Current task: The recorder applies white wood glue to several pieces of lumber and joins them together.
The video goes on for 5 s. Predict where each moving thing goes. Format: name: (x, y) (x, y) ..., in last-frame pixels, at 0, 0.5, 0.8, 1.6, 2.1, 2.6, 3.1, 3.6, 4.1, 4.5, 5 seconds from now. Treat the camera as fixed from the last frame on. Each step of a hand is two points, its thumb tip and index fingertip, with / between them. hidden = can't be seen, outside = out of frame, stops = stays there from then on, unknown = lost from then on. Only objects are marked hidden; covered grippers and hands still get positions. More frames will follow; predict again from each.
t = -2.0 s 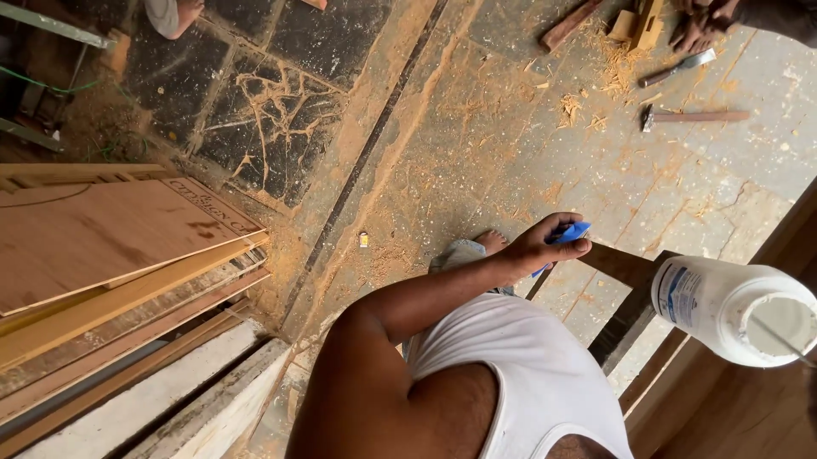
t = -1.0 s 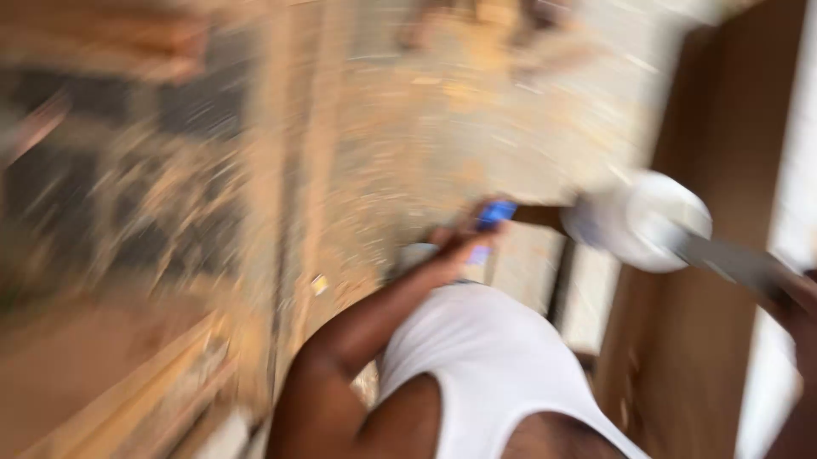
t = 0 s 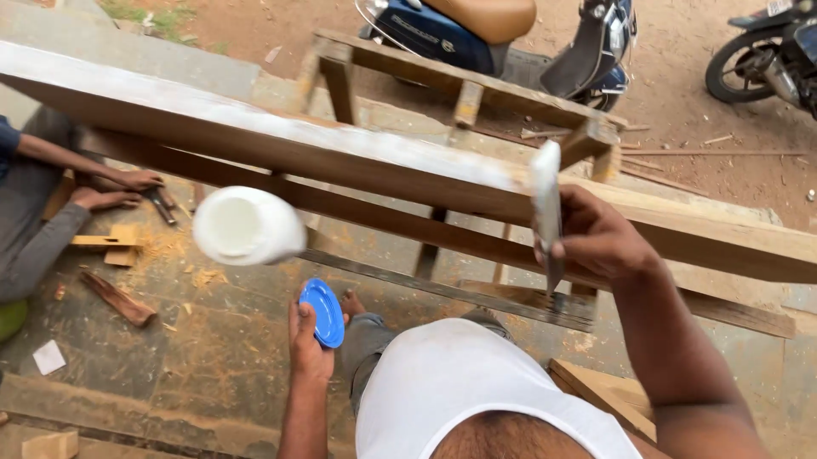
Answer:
blue plastic lid: (322, 312) (386, 329) (388, 339) (384, 335) (391, 333) (390, 330) (398, 323) (400, 323) (404, 315) (402, 314) (408, 311)
flat metal glue spreader: (548, 214) (450, 95) (384, 93) (498, 127) (492, 82) (514, 141) (472, 97) (512, 129) (481, 115) (538, 133) (507, 122)
left hand: (303, 303)/(308, 281) (369, 331)/(359, 309) (373, 343)/(359, 319) (370, 340)/(358, 311) (376, 338)/(363, 308) (378, 334)/(366, 305) (387, 327)/(374, 297) (389, 324)/(375, 296) (394, 317)/(383, 289) (392, 317)/(382, 288) (399, 313)/(388, 283)
right hand: (570, 250)/(545, 196) (474, 100)/(448, 91) (395, 102)/(366, 101) (492, 146)/(486, 132) (499, 91)/(478, 96) (516, 152)/(505, 143) (486, 107)/(474, 101) (517, 142)/(505, 135) (480, 122)/(471, 115) (540, 150)/(537, 144) (508, 144)/(502, 129)

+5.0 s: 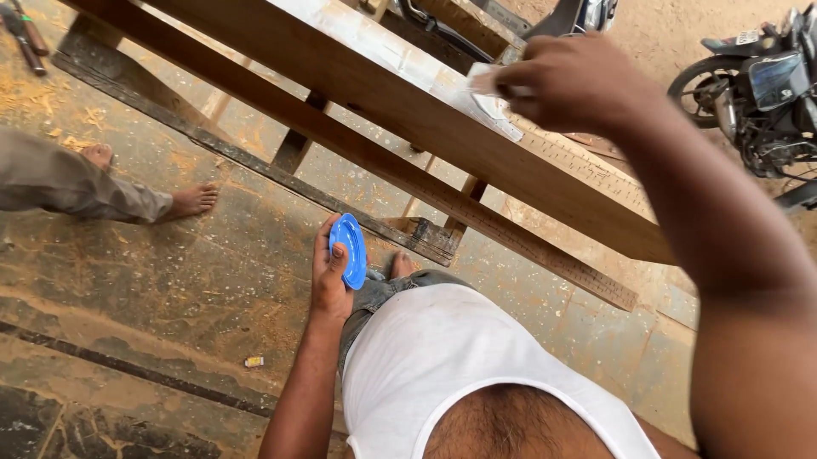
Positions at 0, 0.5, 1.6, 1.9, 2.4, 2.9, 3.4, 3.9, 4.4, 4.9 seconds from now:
blue plastic lid: (349, 251) (348, 254) (340, 268) (346, 264) (348, 260) (351, 262) (350, 268) (339, 278) (347, 264) (318, 216)
flat metal glue spreader: (517, 82) (518, 107) (576, 101) (508, 100) (515, 168) (530, 139) (546, 115) (436, 35) (649, 21) (641, 41)
left hand: (337, 249)/(337, 217) (337, 250)/(335, 220) (325, 269)/(322, 235) (330, 267)/(326, 233) (334, 261)/(333, 230) (335, 264)/(331, 231) (338, 264)/(332, 235) (324, 276)/(320, 248) (332, 253)/(335, 232) (299, 199)/(301, 176)
right hand: (510, 106)/(509, 89) (521, 129)/(511, 110) (550, 111)/(558, 115) (499, 112)/(497, 110) (492, 185)/(504, 167) (526, 152)/(531, 150) (529, 134)/(535, 120) (440, 64)/(426, 49) outside (629, 60)/(623, 58)

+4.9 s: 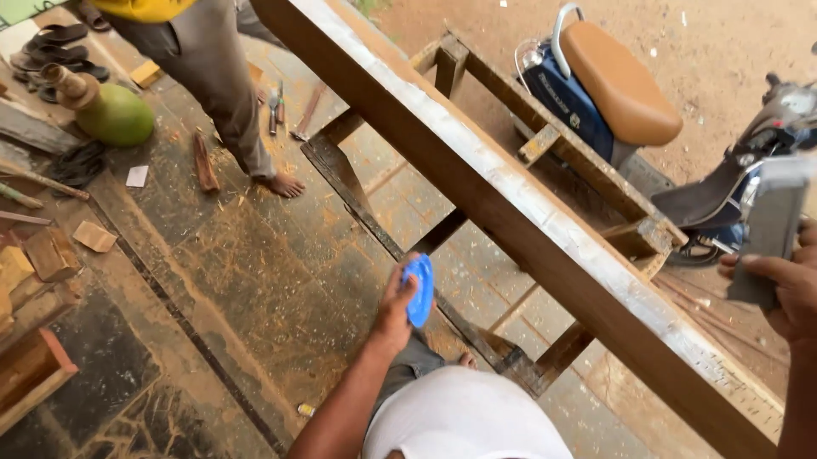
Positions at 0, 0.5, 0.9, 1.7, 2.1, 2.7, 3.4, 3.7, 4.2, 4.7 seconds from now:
blue plastic lid: (419, 291) (358, 190) (397, 212) (408, 212) (410, 209) (429, 227) (456, 259) (440, 271) (431, 306) (430, 312)
flat metal glue spreader: (770, 232) (728, 182) (686, 151) outside (754, 80) (735, 226) (780, 297) (685, 237) (536, 148) (515, 141)
left hand: (411, 273)/(415, 254) (322, 185)/(352, 166) (373, 191)/(404, 195) (393, 190)/(411, 196) (395, 187)/(416, 189) (416, 208)/(438, 214) (439, 239)/(464, 243) (419, 254)/(442, 242) (400, 302)/(421, 279) (399, 312)/(418, 285)
right hand: (753, 246)/(747, 241) (751, 238)/(749, 225) (725, 178)/(730, 177) outside/(713, 8) (786, 82)/(795, 70) (791, 256)/(816, 249) (792, 333)/(814, 297) (699, 263)/(696, 227) (546, 161)/(520, 148) (509, 159)/(502, 142)

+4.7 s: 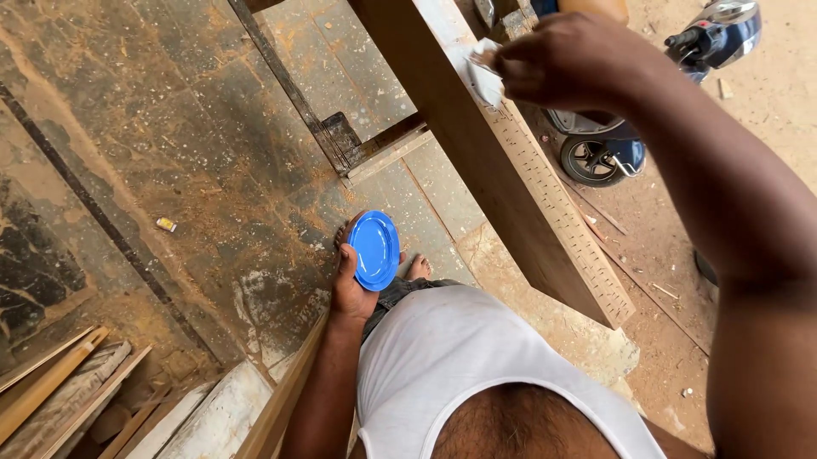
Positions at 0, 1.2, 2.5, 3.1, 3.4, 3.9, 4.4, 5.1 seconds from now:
blue plastic lid: (374, 250) (397, 247) (398, 237) (409, 238) (404, 235) (417, 234) (416, 230) (383, 238)
flat metal glue spreader: (513, 61) (537, 64) (609, 229) (561, 131) (612, 211) (592, 241) (598, 222) (551, 124)
left hand: (340, 248)/(363, 216) (370, 244)/(391, 210) (372, 235)/(392, 199) (387, 235)/(405, 199) (381, 232)/(402, 196) (395, 228)/(416, 194) (397, 226)/(414, 191) (357, 239)/(381, 200)
right hand: (502, 83)/(495, 59) (530, 75)/(521, 61) (575, 234)/(579, 220) (550, 149)/(540, 130) (606, 223)/(612, 224) (571, 253)/(563, 240) (588, 247)/(576, 217) (550, 137)/(531, 123)

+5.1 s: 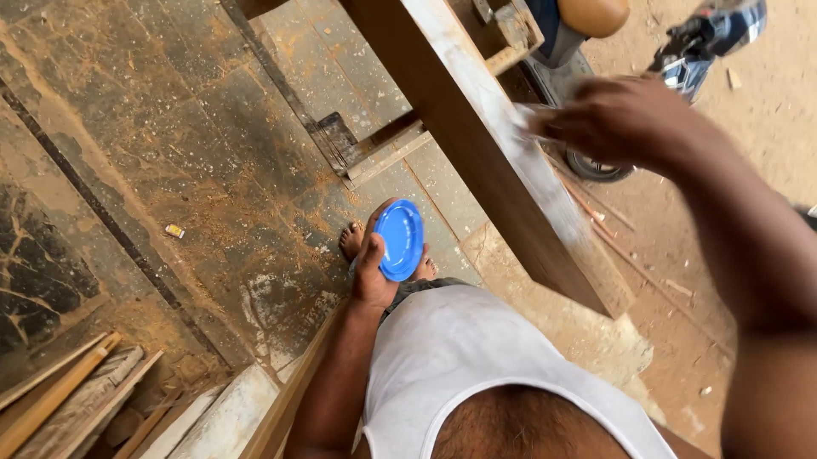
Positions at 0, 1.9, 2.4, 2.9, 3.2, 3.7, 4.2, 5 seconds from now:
blue plastic lid: (398, 240) (392, 200) (382, 198) (384, 192) (409, 189) (521, 258) (565, 348) (569, 369)
flat metal glue spreader: (562, 124) hidden outside outside (738, 29) (758, 438) (662, 428) outside
left hand: (374, 240)/(395, 203) (372, 183)/(397, 168) (361, 180)/(385, 165) (362, 175)/(385, 162) (388, 170)/(412, 161) (520, 238)/(533, 225) (582, 339)/(572, 323) (585, 366)/(574, 338)
right hand: (561, 136)/(542, 124) outside outside outside outside (721, 456)/(758, 437) (643, 434)/(671, 421) outside/(682, 423)

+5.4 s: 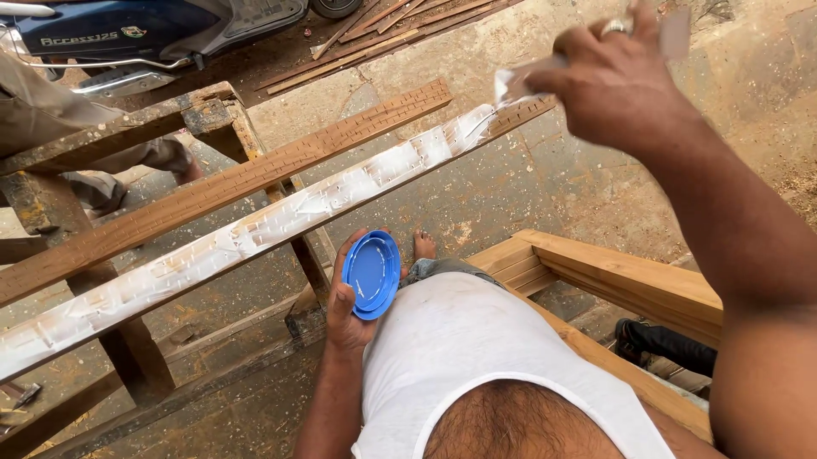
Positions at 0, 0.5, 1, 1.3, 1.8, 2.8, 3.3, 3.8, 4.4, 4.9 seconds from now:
blue plastic lid: (371, 274) (375, 271) (373, 273) (375, 266) (373, 269) (377, 266) (374, 266) (374, 268) (371, 279) (344, 294)
flat metal glue spreader: (587, 64) (552, 108) (583, 94) (540, 156) (637, 66) (588, 87) (598, 102) (524, 162) (501, 178) (504, 164)
left hand: (345, 292)/(362, 232) (351, 288)/(366, 229) (347, 289)/(365, 232) (351, 281)/(368, 224) (349, 283)/(366, 228) (353, 280)/(369, 224) (351, 281)/(367, 226) (350, 280)/(368, 225) (343, 292)/(363, 237) (314, 313)/(337, 250)
right hand: (576, 91)/(518, 94) (535, 140)/(503, 133) (582, 124)/(567, 100) (537, 184)/(534, 166) (618, 89)/(578, 87) (580, 106)/(560, 98) (582, 117)/(564, 103) (509, 176)/(520, 148) (485, 180)/(497, 157) (486, 161)/(498, 136)

